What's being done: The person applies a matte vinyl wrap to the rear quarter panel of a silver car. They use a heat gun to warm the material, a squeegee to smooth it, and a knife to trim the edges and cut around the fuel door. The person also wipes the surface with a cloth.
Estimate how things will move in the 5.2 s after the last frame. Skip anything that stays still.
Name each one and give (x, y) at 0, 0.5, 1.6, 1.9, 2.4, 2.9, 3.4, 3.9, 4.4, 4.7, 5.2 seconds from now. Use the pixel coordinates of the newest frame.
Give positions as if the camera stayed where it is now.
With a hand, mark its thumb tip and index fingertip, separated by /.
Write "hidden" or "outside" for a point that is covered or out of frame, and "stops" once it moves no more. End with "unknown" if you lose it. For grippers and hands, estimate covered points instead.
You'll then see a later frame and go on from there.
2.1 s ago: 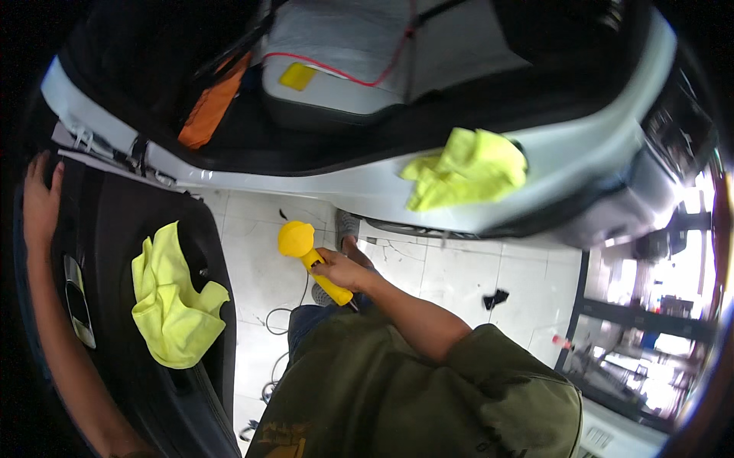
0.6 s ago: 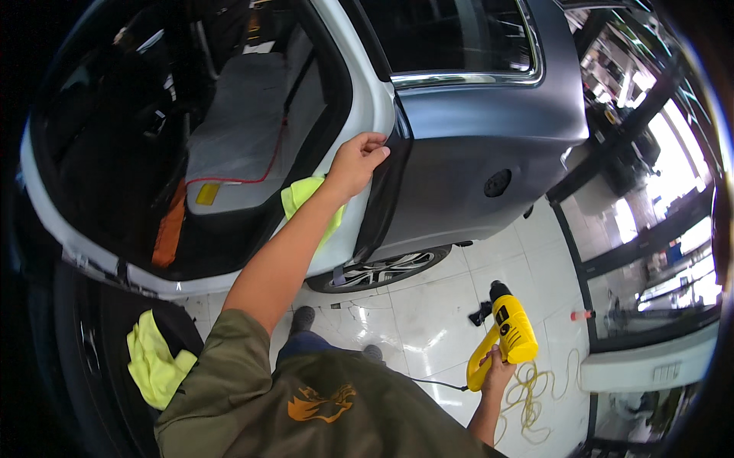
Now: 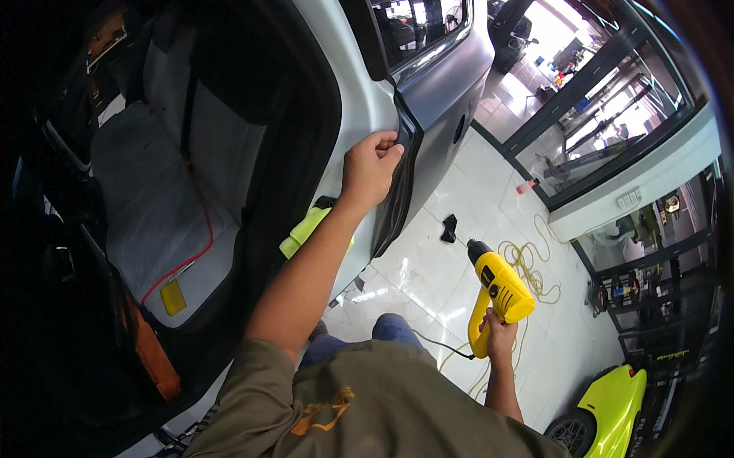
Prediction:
yellow heat gun: (500, 289) (488, 307) (530, 265) (529, 274) (492, 277) (478, 284) (408, 321) (411, 308) (408, 318) stops
yellow squeegee: (173, 298) (173, 298) (173, 298) (173, 289) (212, 294) (281, 300) (314, 372) (345, 355) (360, 316) (333, 305) (334, 304)
left hand: (400, 147)/(395, 138) (395, 124)/(390, 117) (218, 300)/(209, 297) (185, 295)/(165, 286) (171, 293)/(167, 289) (274, 274)/(283, 277) (312, 352)/(311, 360) (341, 341)/(336, 349) (359, 300)/(360, 303) (334, 285)/(337, 288) (338, 287)/(341, 289)
right hand: (489, 310)/(492, 307) (478, 326)/(480, 325) (524, 293)/(523, 287) (510, 319)/(513, 296) (461, 329)/(474, 306) (475, 307)/(470, 303) (406, 331)/(410, 326) (396, 319)/(400, 316) (428, 144)/(443, 116) (394, 108)/(413, 79) (387, 105)/(404, 82)

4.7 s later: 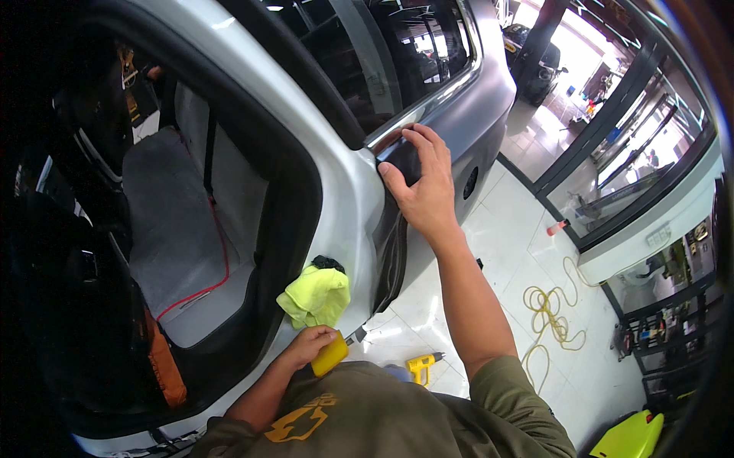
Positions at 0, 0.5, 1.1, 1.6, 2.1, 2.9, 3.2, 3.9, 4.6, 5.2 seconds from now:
yellow squeegee: (330, 355) (331, 354) (341, 340) (388, 233) (392, 165) (391, 163) (380, 151) (388, 158) (426, 216) (416, 200)
left hand: (336, 335)/(340, 337) (340, 336)/(345, 338) (349, 317)/(357, 316) (371, 211)/(375, 205) (388, 187)/(380, 182) (385, 185)/(380, 188) (387, 186)/(382, 187) (383, 188)/(377, 186) (382, 210)/(377, 209) (391, 218)/(391, 206)
right hand: (388, 167)/(408, 133) (380, 165)/(398, 138) (380, 160)/(393, 141) (395, 242)/(401, 219) (401, 181)/(408, 166) (393, 175)/(403, 159) (384, 164)/(393, 148) (389, 167)/(401, 159) (428, 218)/(439, 205) (429, 200)/(436, 174)

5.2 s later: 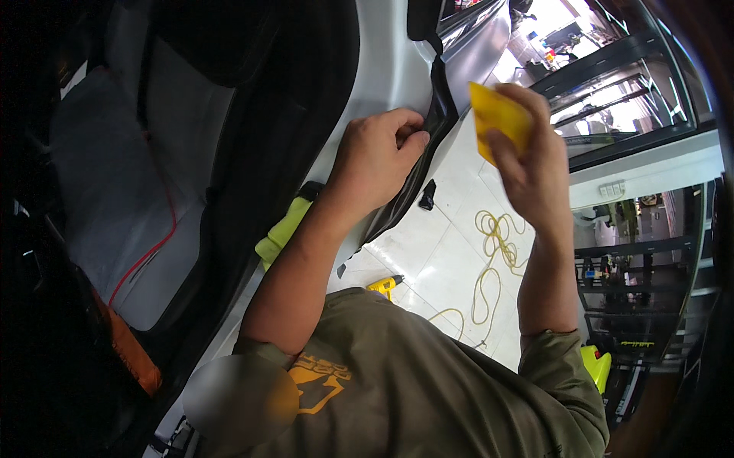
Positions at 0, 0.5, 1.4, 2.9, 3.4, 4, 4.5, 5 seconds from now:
yellow squeegee: (499, 121) (457, 165) (445, 174) (489, 96) (458, 165) (413, 203) (396, 231) (391, 223)
left hand: (421, 135)/(415, 121) (417, 149)/(414, 134) (409, 140)/(399, 125) (412, 157)/(407, 144) (400, 153)/(393, 133) (380, 193)/(369, 184) (365, 201)/(358, 197) (363, 216)/(355, 215)
right hand: (492, 122)/(502, 96) (450, 170)/(463, 169) (444, 180)/(453, 167) (456, 108)/(484, 66) (440, 163)/(463, 141) (411, 209)/(417, 205) (398, 229)/(397, 225) (390, 227)/(392, 220)

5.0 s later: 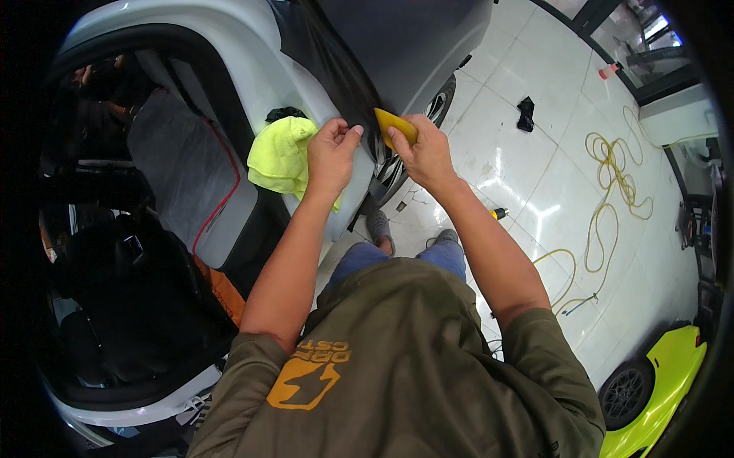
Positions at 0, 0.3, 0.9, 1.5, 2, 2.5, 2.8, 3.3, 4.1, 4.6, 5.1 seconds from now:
yellow squeegee: (395, 127) (388, 130) (391, 148) (385, 157) (387, 164) (394, 170) (387, 166) (367, 181) (394, 186) (372, 48) (356, 32)
left hand: (360, 127)/(356, 127) (363, 132)/(359, 131) (360, 149)/(354, 152) (363, 147)/(360, 147) (362, 180)/(358, 175) (367, 175)/(358, 178) (353, 203)/(348, 202) (341, 215)/(337, 209) (331, 194)/(329, 187) (313, 53)/(302, 44) (309, 37)/(311, 40)
right hand: (392, 132)/(397, 124) (386, 137)/(394, 128) (388, 152)/(395, 145) (385, 162)/(390, 158) (391, 167)/(396, 161) (397, 175)/(397, 166) (391, 173)/(392, 168) (384, 172)/(373, 169) (400, 173)/(398, 173) (366, 45)/(380, 42) (344, 26)/(365, 21)

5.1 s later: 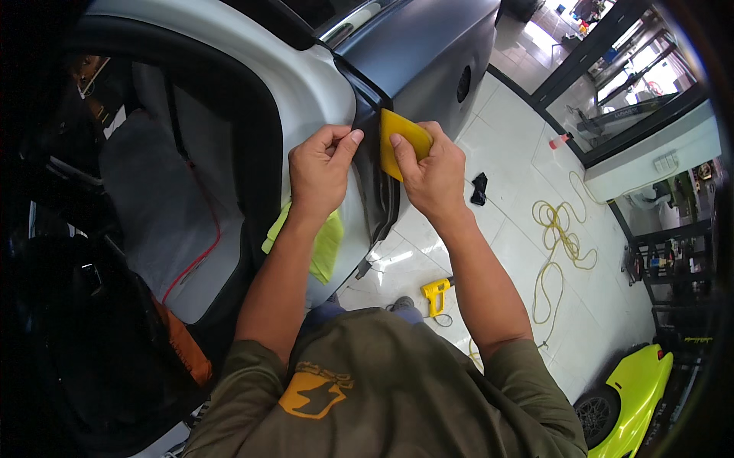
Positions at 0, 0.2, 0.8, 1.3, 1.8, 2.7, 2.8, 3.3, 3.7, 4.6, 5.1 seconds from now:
yellow squeegee: (403, 144) (385, 134) (387, 132) (339, 108) (332, 108) (300, 101) (300, 97) (443, 148) (470, 238) (407, 217) (372, 289)
left hand: (357, 133)/(352, 134) (359, 135)/(354, 135) (361, 134)/(355, 127) (364, 117)/(358, 118) (364, 113)/(360, 119) (366, 121)/(363, 119) (365, 121)/(364, 121) (348, 73)/(296, 39) (334, 111)/(313, 82) (362, 201)/(357, 196) (368, 280)/(364, 262)
right hand: (396, 138)/(409, 134) (397, 137)/(411, 136) (410, 125)/(422, 129) (384, 106)/(404, 103) (377, 97)/(396, 88) (368, 91)/(389, 82) (367, 89)/(388, 82) (441, 118)/(445, 125) (456, 218)/(453, 210) (388, 214)/(397, 210) (373, 287)/(375, 276)

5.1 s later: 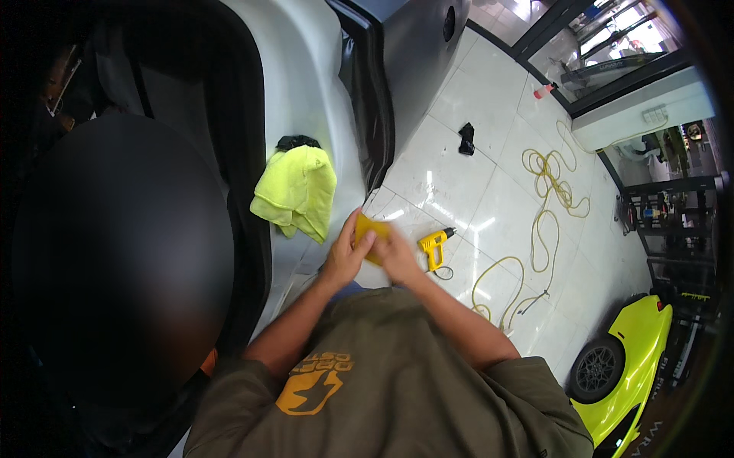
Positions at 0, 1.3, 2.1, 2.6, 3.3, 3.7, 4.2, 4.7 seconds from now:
yellow squeegee: (370, 236) (306, 313) (189, 287) (179, 295) stops
slim metal utility knife: (178, 257) (178, 257) (184, 256) (217, 246) (380, 26) (357, 27) stops
left hand: (364, 232)/(356, 213) (289, 288)/(293, 296) (186, 286)/(179, 282) (204, 284)/(196, 279) (257, 115)/(217, 106) stops
right hand: (371, 238)/(371, 227) (401, 253)/(395, 246) (199, 246)/(199, 240) (252, 261)/(240, 243) (400, 58)/(410, 60) (400, 64)/(393, 40) stops

